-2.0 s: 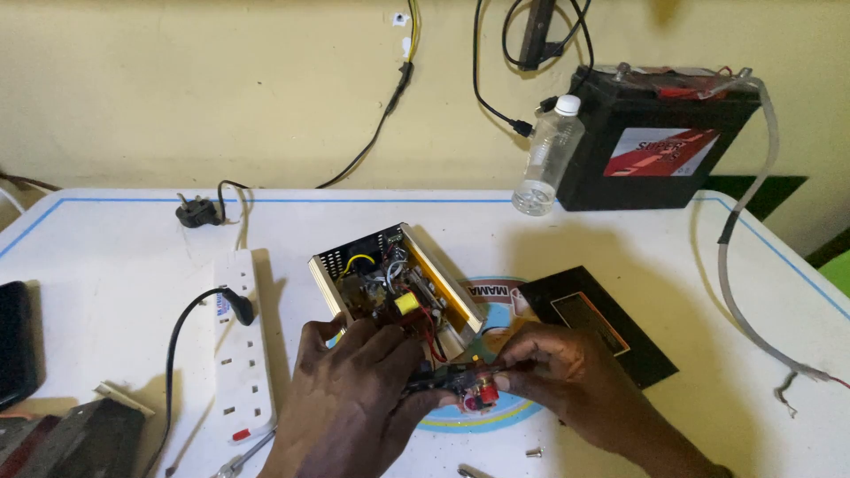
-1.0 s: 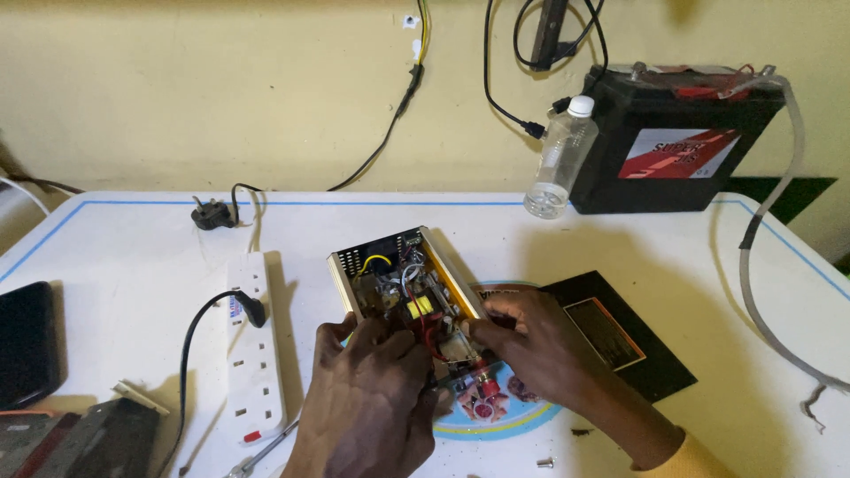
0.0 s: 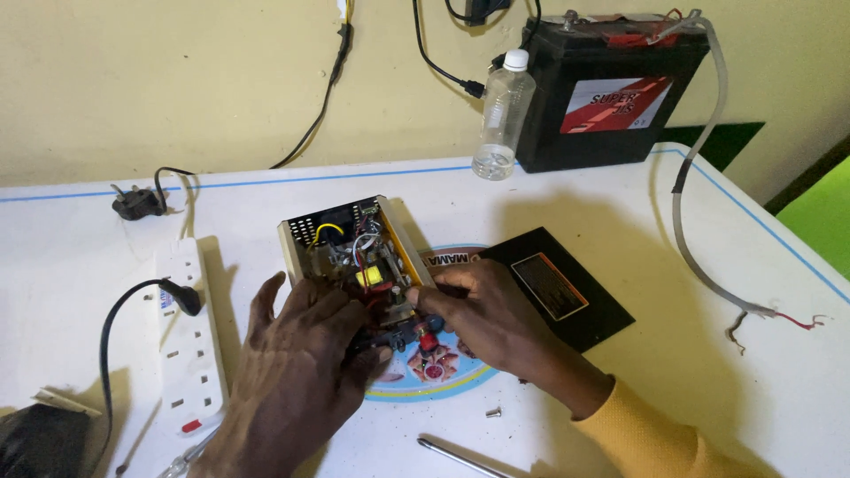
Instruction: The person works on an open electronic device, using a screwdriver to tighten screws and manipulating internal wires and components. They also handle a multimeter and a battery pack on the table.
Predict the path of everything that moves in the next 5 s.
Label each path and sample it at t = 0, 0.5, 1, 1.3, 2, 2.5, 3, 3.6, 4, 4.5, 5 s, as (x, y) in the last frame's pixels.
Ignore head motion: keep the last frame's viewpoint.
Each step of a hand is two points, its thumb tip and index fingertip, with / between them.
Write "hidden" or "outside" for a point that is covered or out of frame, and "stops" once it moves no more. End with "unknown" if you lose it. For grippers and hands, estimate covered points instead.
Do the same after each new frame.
open power inverter case: (361, 266) (356, 266) (356, 263) (348, 256) (347, 261) (340, 258) (343, 259) (343, 259) (353, 263) (359, 262) (365, 255)
black end panel with fan and terminals: (401, 335) (397, 331) (397, 324) (397, 323) (387, 324) (387, 309) (409, 313) (418, 327) (403, 327) (383, 328) (412, 310)
left hand: (383, 353)/(374, 324) (380, 350)/(373, 316) (382, 348)/(371, 318) (381, 346)/(371, 300) (381, 357)/(366, 308) (363, 307)/(352, 267) (390, 344)/(398, 285) (398, 358)/(436, 304) (363, 388)/(364, 302) (375, 359)/(358, 327) (410, 332)/(406, 247)
right hand: (411, 293)/(440, 324) (422, 284)/(428, 317) (465, 292)/(447, 294) (437, 346)/(436, 300) (433, 324)/(430, 312) (423, 344)/(427, 343) (417, 337)/(393, 333) (455, 314)/(422, 294) (446, 315)/(450, 296) (429, 322)/(445, 271) (436, 303)/(412, 282)

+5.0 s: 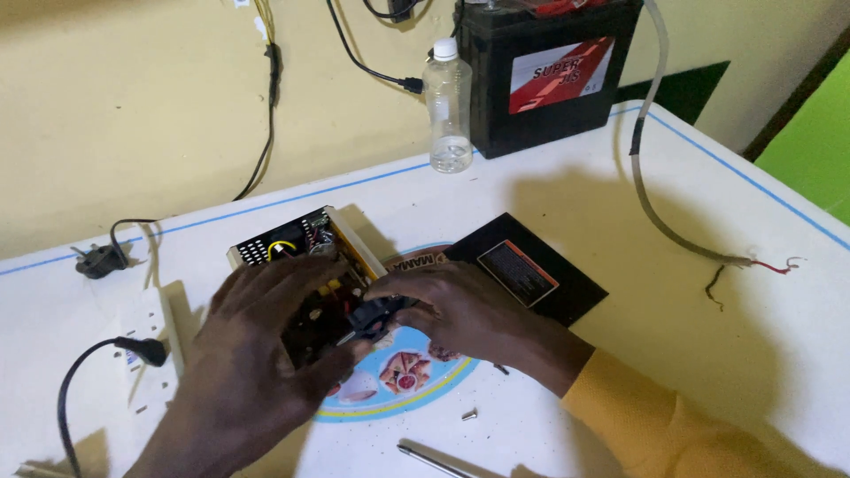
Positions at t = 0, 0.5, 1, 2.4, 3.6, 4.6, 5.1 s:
black end panel with fan and terminals: (365, 325) (346, 339) (344, 340) (351, 343) stops
red and black screwdriver: (436, 462) (436, 462) (436, 462) (436, 462) (436, 462) (436, 462) outside
left hand: (362, 349)/(345, 264) (378, 322)/(359, 227) (389, 315)/(361, 231) (397, 307)/(363, 233) (396, 307)/(360, 234) (392, 301)/(360, 234) (400, 290)/(358, 229)
right hand: (394, 313)/(366, 296) (435, 330)/(354, 265) (440, 289)/(424, 264) (409, 294)/(412, 281) (403, 286)/(410, 287) (400, 283)/(408, 286) outside/(545, 459)

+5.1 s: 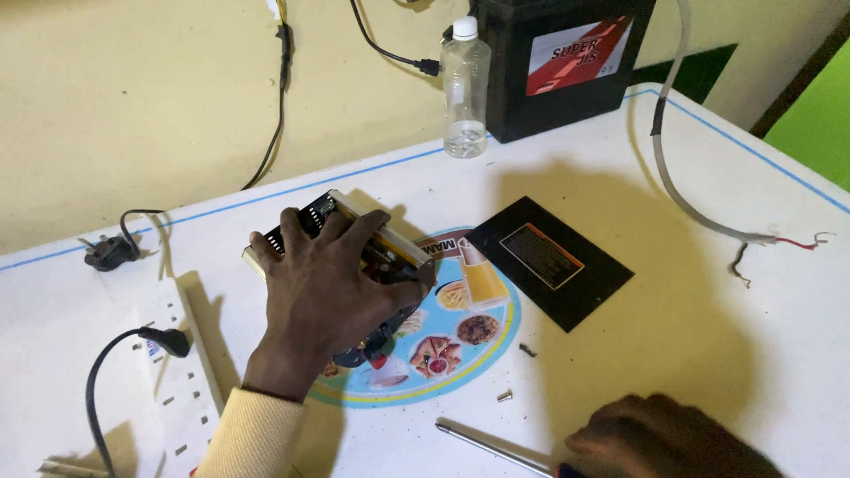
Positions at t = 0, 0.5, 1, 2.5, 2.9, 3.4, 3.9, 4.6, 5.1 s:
open power inverter case: (343, 270) (344, 274) (342, 272) (337, 268) (337, 269) (337, 271) (339, 272) (326, 298) (327, 282)
black end panel with fan and terminals: (379, 335) (379, 336) (376, 337) (386, 326) (385, 332) (388, 331) (388, 334) (378, 330) (390, 321)
red and black screwdriver: (545, 469) (551, 341) (538, 337) (533, 319) (523, 326) (519, 331) (525, 349) (538, 343) (539, 347)
left hand: (434, 276)/(385, 215) (439, 285)/(386, 222) (431, 289)/(383, 222) (423, 283)/(385, 219) (422, 282)/(384, 223) (422, 284)/(382, 227) (431, 287)/(391, 226) (313, 301)/(307, 217) (332, 383)/(334, 357)
right hand: outside/(575, 443) (543, 357)/(537, 328) (527, 353)/(531, 334) (597, 291)/(559, 319) (607, 313)/(565, 328) (565, 355)/(548, 326) (522, 374)/(513, 312) (564, 356)/(560, 303) (562, 361)/(552, 319)

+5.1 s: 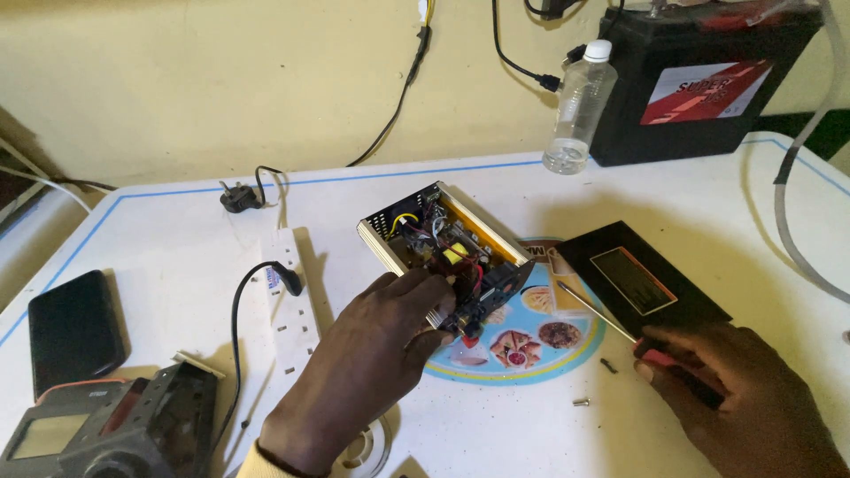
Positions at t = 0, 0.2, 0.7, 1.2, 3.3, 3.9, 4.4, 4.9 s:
open power inverter case: (445, 252) (446, 251) (492, 265) (492, 265) (492, 265) (494, 263) stops
black end panel with fan and terminals: (489, 300) (494, 298) (533, 314) (533, 314) (533, 314) (537, 312) (535, 310) (545, 308)
red and black screwdriver: (644, 349) (642, 353) (640, 356) (644, 365) outside (566, 465) (579, 447) (612, 439)
left hand: (441, 339)/(448, 315) (444, 340)/(446, 320) (345, 255)/(358, 223) (238, 285)/(249, 278) (476, 370)/(479, 311) (491, 348)/(506, 318) (492, 346)/(507, 320) (510, 348)/(521, 320)
right hand: (648, 376)/(644, 334) (643, 374)/(641, 334) (638, 378)/(635, 343) (640, 390)/(636, 347) outside/(569, 466) outside/(574, 431) (589, 475)/(588, 417) (639, 445)/(638, 430)

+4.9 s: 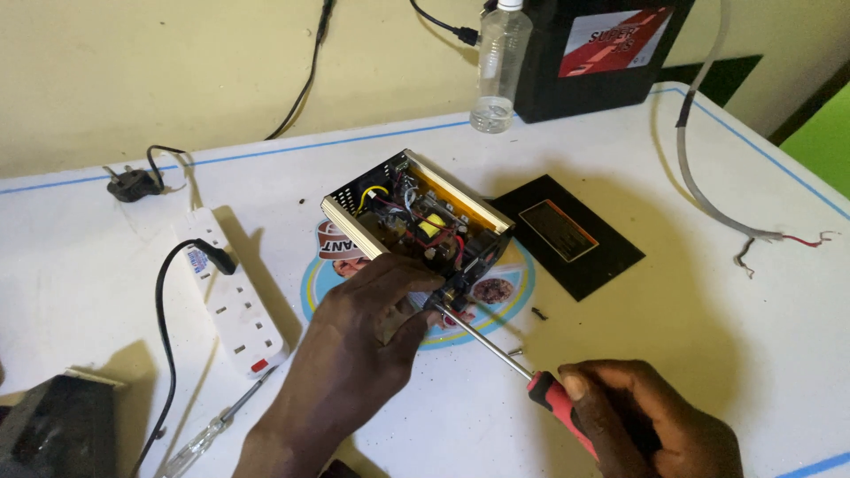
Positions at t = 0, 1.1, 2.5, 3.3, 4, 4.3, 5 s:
open power inverter case: (418, 226) (419, 229) (419, 230) (417, 238) (417, 238) (416, 237) (412, 242)
black end panel with fan and terminals: (473, 271) (477, 273) (478, 274) (454, 288) stops
red and black screwdriver: (542, 388) (550, 388) (538, 397) (505, 416) (494, 414) (486, 419) (481, 442)
left hand: (436, 314)/(445, 285) (458, 326)/(431, 304) (444, 321)/(433, 306) (372, 213)/(346, 181) (370, 214)/(348, 181) (367, 216)/(353, 187) (351, 239)/(341, 201)
right hand: (566, 390)/(565, 376) (609, 438)/(599, 390) (546, 426)/(554, 381) (529, 446)/(523, 424) (519, 433)/(522, 440) (498, 450)/(502, 433) (493, 470)/(483, 409)

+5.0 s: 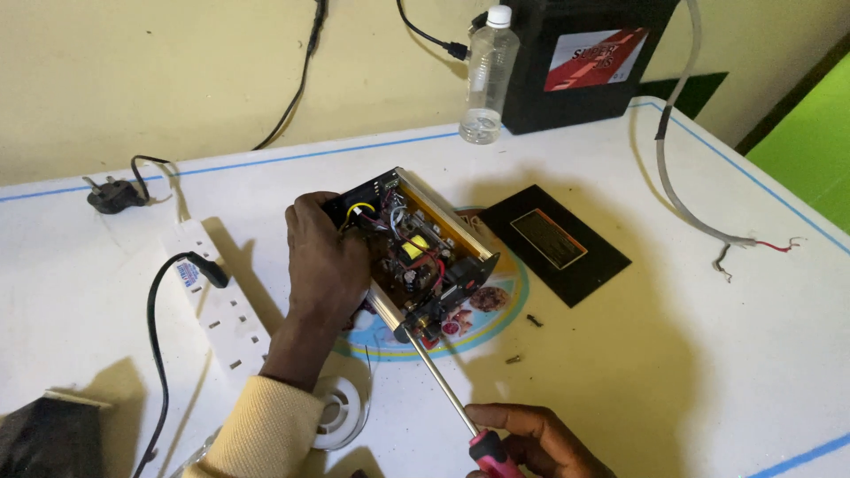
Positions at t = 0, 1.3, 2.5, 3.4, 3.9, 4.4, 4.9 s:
open power inverter case: (406, 248) (391, 262) (387, 204) (379, 204) (389, 210) (383, 228) (386, 263)
black end panel with fan and terminals: (449, 297) (409, 321) (455, 232) (449, 210) (454, 238) (439, 273) (435, 324)
red and black screwdriver: (483, 445) (593, 271) stops
grey battery cable with bare ends: (663, 123) (658, 129) (586, 82) (589, 94) (617, 101) (605, 111) (611, 118)
left hand: (346, 246)/(336, 208) (343, 278)/(331, 215) (455, 277)/(431, 251) (472, 283)/(483, 260) (433, 304)/(430, 245) (398, 308)/(411, 287) (373, 341)/(386, 322)
right hand: (492, 473)/(480, 413) (717, 255)/(709, 247) (545, 205)/(541, 197) (516, 259)/(492, 258) (529, 250)/(519, 235) (552, 281)/(515, 239) (579, 206)/(565, 204)

